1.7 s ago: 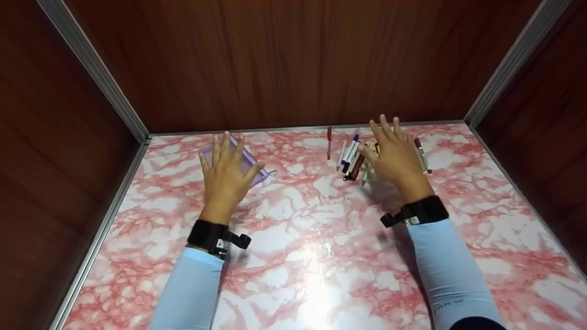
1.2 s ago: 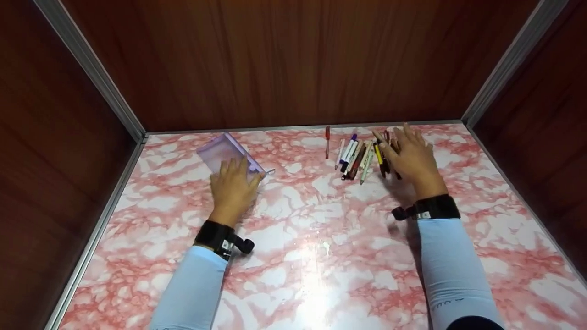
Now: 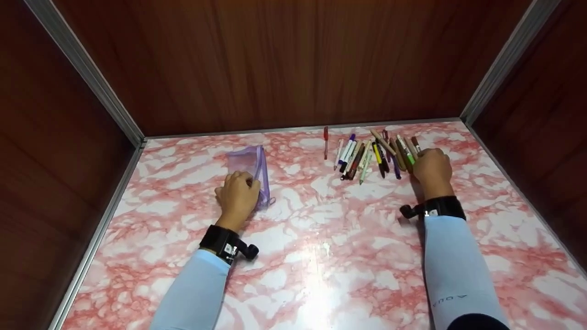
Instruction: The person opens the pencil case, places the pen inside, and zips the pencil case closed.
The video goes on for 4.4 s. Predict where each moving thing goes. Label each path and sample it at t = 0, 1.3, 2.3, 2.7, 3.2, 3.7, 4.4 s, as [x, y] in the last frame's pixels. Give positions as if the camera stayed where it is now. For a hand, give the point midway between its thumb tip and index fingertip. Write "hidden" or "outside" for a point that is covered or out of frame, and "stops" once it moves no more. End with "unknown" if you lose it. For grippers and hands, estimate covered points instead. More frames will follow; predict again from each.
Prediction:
white marker with brown cap: [418, 149] [430, 155] [354, 139] [311, 146] [266, 163] hidden hidden
right hand: [422, 157] [430, 157] [357, 136] [314, 144] [269, 159] [270, 166] [367, 134]

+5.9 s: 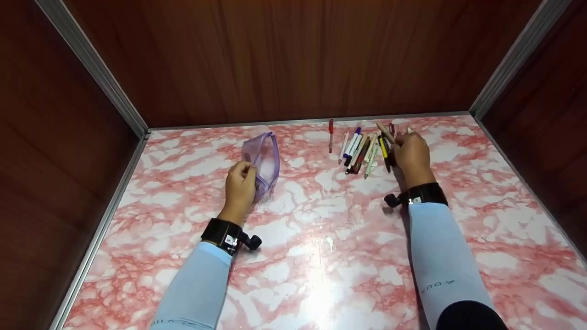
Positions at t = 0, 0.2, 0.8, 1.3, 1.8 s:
beige pen: [388, 136] [388, 135] [387, 130] [370, 123] [327, 133]
right hand: [397, 141] [396, 141] [395, 131] [373, 123] [329, 142]

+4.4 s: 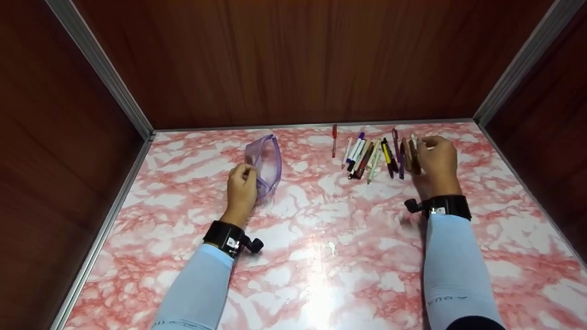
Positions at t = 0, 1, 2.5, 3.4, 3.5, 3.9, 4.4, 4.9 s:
beige pen: hidden [421, 154] [402, 129] [299, 154] [289, 157] [271, 170] hidden hidden
right hand: [423, 137] [426, 156] [408, 123] [302, 149] [293, 153] [275, 162] [293, 162] [362, 141]

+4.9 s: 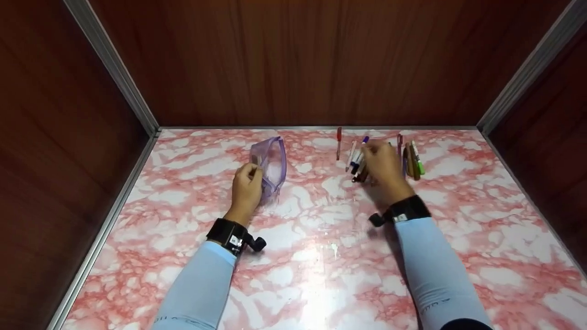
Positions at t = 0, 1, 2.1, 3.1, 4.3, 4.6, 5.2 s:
white and green pen: [418, 159] [417, 155] [421, 155] [407, 129] [281, 160] [271, 168] [266, 170]
right hand: [367, 144] [426, 152] [425, 157] [409, 128] [285, 159] [278, 167] [331, 153]

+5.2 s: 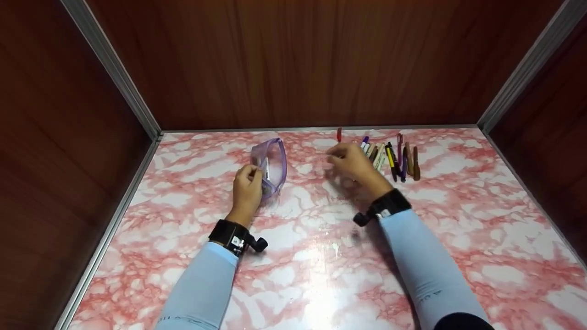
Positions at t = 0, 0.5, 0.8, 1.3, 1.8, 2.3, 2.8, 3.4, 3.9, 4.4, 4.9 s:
dark brown pen: [416, 163] [416, 163] [416, 163] [416, 163] [414, 163] [412, 165] [414, 166] [413, 158] [375, 145] [319, 148] [288, 164]
right hand: [331, 154] [366, 147] [401, 141] [425, 148] [418, 151] [411, 158] [413, 158] [416, 144] [387, 128] [334, 134] [302, 149]

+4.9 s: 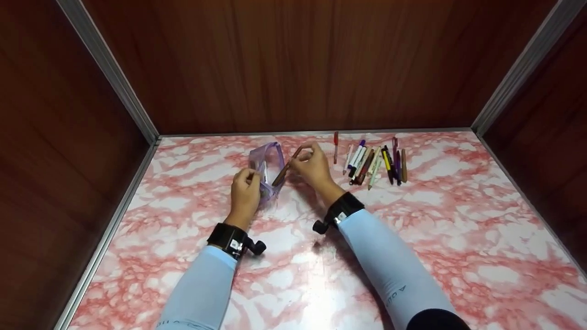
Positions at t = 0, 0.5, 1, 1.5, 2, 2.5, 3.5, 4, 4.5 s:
dark brown pen: [286, 167] [275, 173] [275, 176] [270, 174] stops
right hand: [300, 152] [282, 165] [286, 174] [296, 165] [363, 146] [407, 147] [408, 155] [408, 157] [408, 160]

